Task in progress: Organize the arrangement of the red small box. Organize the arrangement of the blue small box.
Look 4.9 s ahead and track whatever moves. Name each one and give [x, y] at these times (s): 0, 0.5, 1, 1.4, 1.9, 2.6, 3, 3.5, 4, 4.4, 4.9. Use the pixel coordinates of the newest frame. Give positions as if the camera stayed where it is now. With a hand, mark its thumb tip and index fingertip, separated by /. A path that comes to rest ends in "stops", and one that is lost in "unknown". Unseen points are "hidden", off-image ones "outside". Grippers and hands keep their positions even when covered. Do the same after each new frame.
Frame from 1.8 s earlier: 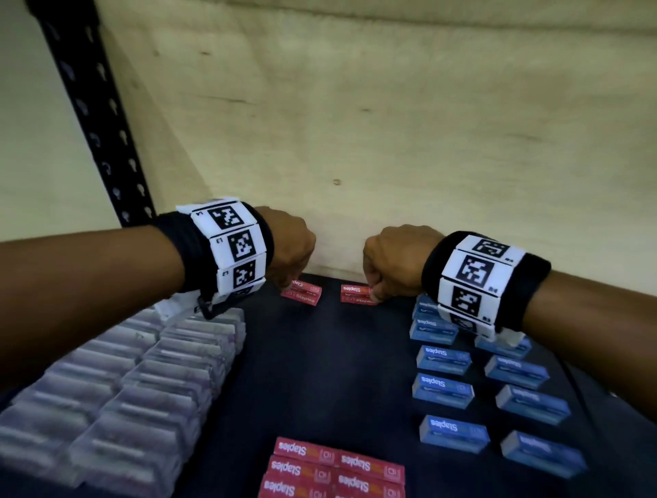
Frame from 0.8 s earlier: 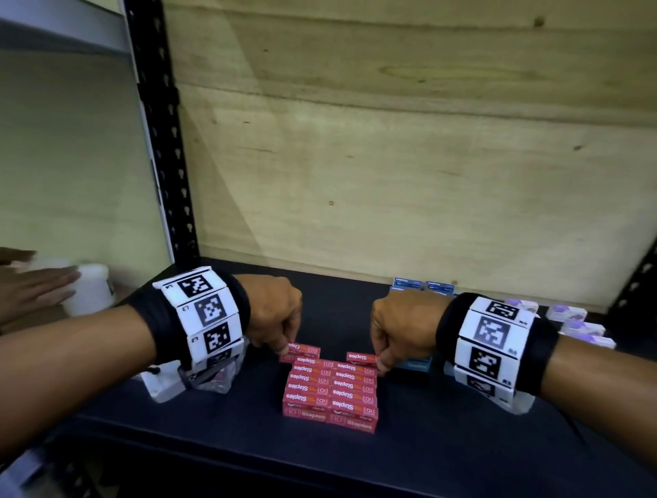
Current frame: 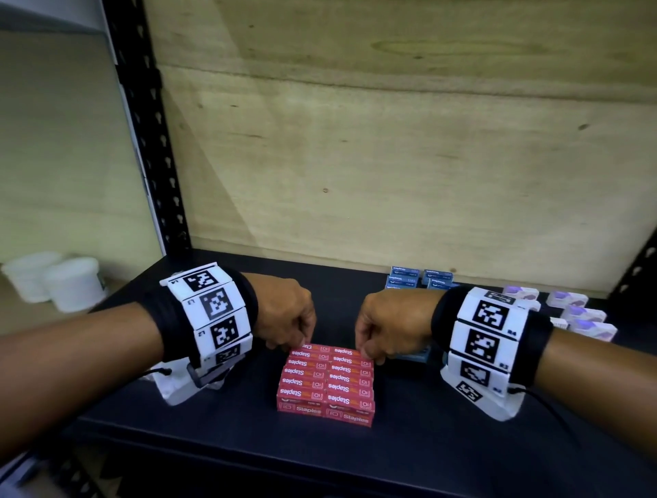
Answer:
red staples box: [311, 350] [311, 349] [293, 338] [288, 335] stops
red staples box: [352, 354] [353, 353] [331, 344] stops
block of red staples boxes: [326, 388] [329, 383] [308, 370] [304, 373] stops
blue staples box: [413, 356] [413, 356] [413, 356] [413, 356] [412, 350] [432, 439] [450, 431] stops
blue staples box: [465, 358] [465, 358] [465, 358] [465, 358] [462, 356] [506, 460] [502, 433] [500, 436] [500, 437] stops
left hand: [311, 342]/[307, 347] [303, 409]/[313, 334] [277, 395]/[289, 336] [343, 350]/[333, 310] [411, 355]/[398, 328] [433, 455]/[429, 445] [449, 444]/[447, 433] [444, 439]/[446, 429] [445, 439]/[448, 428] [463, 472]/[441, 397] [425, 339]/[415, 316]
right hand: [359, 351]/[361, 358] [358, 429]/[363, 349] [328, 409]/[340, 343] [376, 383]/[371, 319] [473, 364]/[481, 348] [526, 476]/[510, 458] [519, 445]/[507, 431] [520, 450]/[505, 431] [520, 452]/[501, 429] [534, 461]/[510, 414] [519, 343]/[508, 327]

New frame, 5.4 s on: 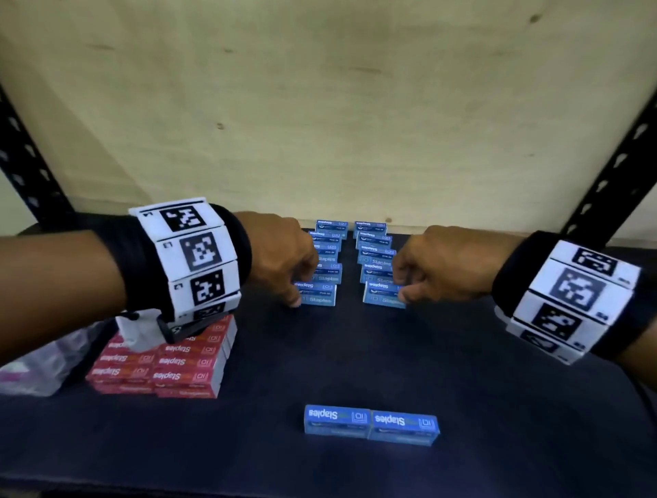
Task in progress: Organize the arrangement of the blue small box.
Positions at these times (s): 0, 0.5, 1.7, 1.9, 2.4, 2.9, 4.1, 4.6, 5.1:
blue staples box: [316, 295] [304, 351] [324, 396] [334, 396] [349, 397] [338, 400] stops
blue staples box: [384, 295] [414, 351] [413, 405] [404, 402] stops
blue staples box: [325, 273] [325, 273] [325, 273] [325, 273] [325, 273] [325, 273] [321, 320] [314, 385] [326, 387]
blue staples box: [378, 274] [378, 274] [378, 274] [378, 274] [378, 274] [378, 274] [403, 332] [423, 394] [405, 389]
left hand: [306, 300]/[308, 279] [298, 356]/[290, 341] [333, 458]/[324, 397] [344, 448]/[331, 405] [363, 444]/[348, 401] [309, 365]/[324, 303] [320, 320]/[308, 310] [316, 389]/[304, 372] [329, 367]/[326, 373]
right hand: [394, 295]/[393, 285] [426, 355]/[436, 348] [394, 452]/[390, 411] [387, 454]/[388, 412] [381, 452]/[384, 411] [418, 359]/[399, 312] [414, 337]/[426, 333] [437, 402]/[443, 394] [417, 378]/[416, 391]

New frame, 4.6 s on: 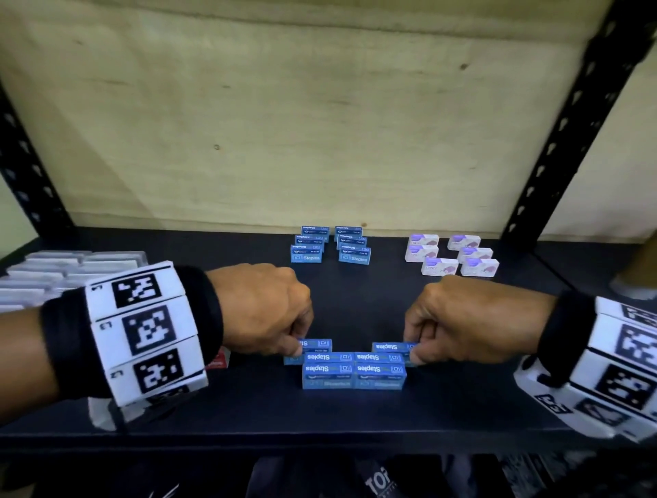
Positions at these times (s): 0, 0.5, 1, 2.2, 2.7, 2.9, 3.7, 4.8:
blue staples box: [309, 349] [319, 350] [329, 348] stops
blue staples box: [395, 351] [381, 348] stops
blue staples box: [306, 254] [306, 254] [306, 254] [313, 282] [307, 336] [308, 340] [327, 338] [327, 338]
blue staples box: [354, 255] [354, 255] [354, 255] [361, 279] [389, 337] [390, 341] [375, 339] [375, 339]
blue staples box: [309, 241] [309, 241] [309, 241] [309, 241] [309, 241] [309, 241] [309, 241] [308, 289]
blue staples box: [352, 242] [352, 242] [352, 242] [352, 242] [352, 242] [352, 242] [352, 242] [369, 289]
left hand: [311, 349]/[300, 339] [321, 332]/[318, 339] [334, 311]/[323, 304] [310, 275]/[307, 266] [306, 330]/[304, 320] [307, 326]/[307, 328] [321, 273]/[310, 270] [311, 279]/[307, 273]
right hand: [406, 354]/[410, 350] [390, 337]/[389, 348] [377, 315]/[384, 320] [369, 280]/[376, 276] [398, 338]/[403, 333] [401, 332]/[401, 338] [367, 278]/[377, 277] [373, 287]/[383, 285]

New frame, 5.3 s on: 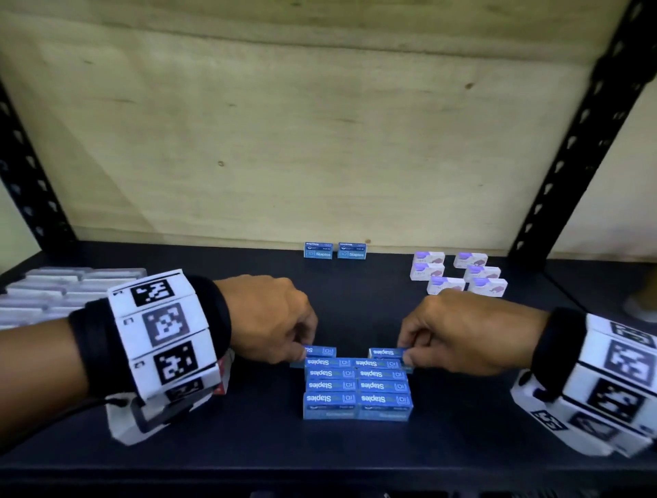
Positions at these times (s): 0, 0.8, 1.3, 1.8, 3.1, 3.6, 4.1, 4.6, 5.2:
blue staples box: [330, 406] [330, 406] [330, 406] [330, 406] [330, 406] [330, 406] [354, 446] [329, 425] [327, 417]
blue staples box: [315, 354] [333, 352] stops
blue staples box: [318, 251] [318, 251] [320, 248] [316, 266] [332, 344] stops
blue staples box: [352, 251] [352, 251] [351, 249] [360, 269] [374, 345] stops
left hand: [318, 350]/[314, 346] [329, 288]/[320, 286] [314, 249]/[312, 235] [311, 262]/[306, 261] [320, 331]/[327, 339] [313, 446]/[304, 324] outside/[323, 323] [336, 442]/[328, 330] [337, 444]/[333, 339]
right hand: [399, 353]/[401, 355] [375, 288]/[383, 288] [358, 250]/[364, 240] [364, 270]/[370, 268] [386, 332]/[379, 346] [411, 450]/[397, 338] [388, 429]/[393, 322] [384, 427]/[390, 320] [381, 425]/[384, 324]

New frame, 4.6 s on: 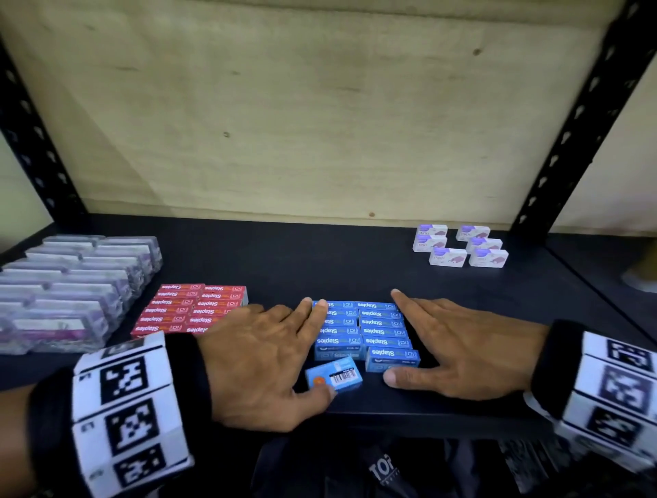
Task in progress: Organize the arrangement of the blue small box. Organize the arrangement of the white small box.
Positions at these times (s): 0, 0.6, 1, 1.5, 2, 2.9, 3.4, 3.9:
blue staples box: [334, 376] [332, 369] [336, 357] [333, 357] [335, 355] [336, 353] [315, 339] [304, 335]
blue staples box: [392, 359] [392, 359] [392, 359] [392, 359] [388, 356] [385, 354] [359, 340] [351, 339]
blue staples box: [338, 345] [338, 345] [338, 345] [338, 345] [336, 338] [336, 336] [315, 323] [306, 320]
blue staples box: [388, 342] [388, 342] [388, 342] [388, 342] [386, 341] [384, 337] [359, 324] [352, 321]
blue staples box: [338, 332] [338, 332] [338, 332] [338, 332] [336, 328] [336, 326] [315, 314] [307, 311]
blue staples box: [385, 333] [385, 333] [385, 333] [385, 333] [384, 331] [382, 327] [358, 315] hidden
blue staples box: [340, 322] [340, 322] [340, 322] [340, 322] [335, 319] [336, 318] [315, 306] hidden
blue staples box: [383, 323] [383, 323] [383, 323] [383, 323] [382, 322] [380, 319] [357, 307] hidden
blue staples box: [341, 314] [341, 314] [341, 314] [341, 314] [335, 310] [338, 309] [315, 300] hidden
blue staples box: [381, 315] [381, 315] [381, 315] [381, 315] [379, 311] [378, 312] [356, 301] hidden
blue staples box: [340, 306] [340, 306] [340, 306] [340, 306] [334, 301] [339, 301] [317, 292] hidden
blue staples box: [378, 307] [378, 307] [378, 307] [378, 307] [377, 303] [375, 304] [354, 294] [348, 289]
left hand: [340, 387]/[333, 291] [341, 389]/[338, 300] [342, 351]/[337, 307] [333, 386]/[306, 283] [345, 367]/[310, 289] [345, 366]/[332, 302] [316, 363]/[299, 305] [379, 309]/[349, 250]
right hand: [385, 377]/[392, 285] [382, 376]/[387, 289] [381, 377]/[387, 291] [387, 378]/[401, 287] [368, 369]/[393, 290] [388, 374]/[379, 317] [363, 361]/[361, 308] [393, 344]/[379, 283]

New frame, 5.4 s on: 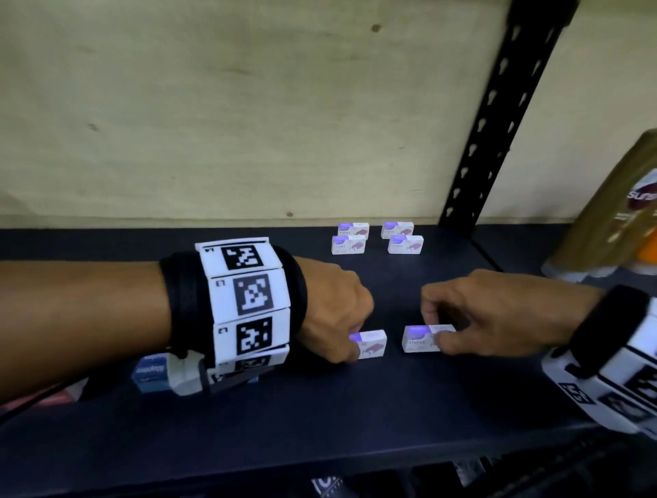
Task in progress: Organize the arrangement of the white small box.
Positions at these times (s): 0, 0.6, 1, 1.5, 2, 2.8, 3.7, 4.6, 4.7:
white and purple small box: [427, 338] [415, 344] stops
white and purple small box: [348, 244] [348, 244] [348, 244] [349, 245] [354, 267] [337, 332] [376, 329] [367, 350] [367, 350]
white and purple small box: [406, 244] [406, 244] [406, 244] [405, 244] [410, 273] [432, 329] [412, 327] [418, 346] [418, 346]
left hand: [362, 346]/[342, 333] [367, 349]/[349, 331] [382, 370]/[358, 314] [347, 238]/[337, 225] [348, 259]/[341, 253] [331, 345]/[333, 318] [389, 358]/[372, 334] [352, 236]/[343, 220] [349, 231]/[342, 220]
right hand: [428, 344]/[433, 326] [415, 348]/[415, 332] [413, 344]/[415, 315] [415, 242]/[409, 229] [420, 274]/[422, 266] [445, 345]/[428, 321] [406, 354]/[392, 330] [403, 228]/[398, 219] [405, 228]/[402, 223]

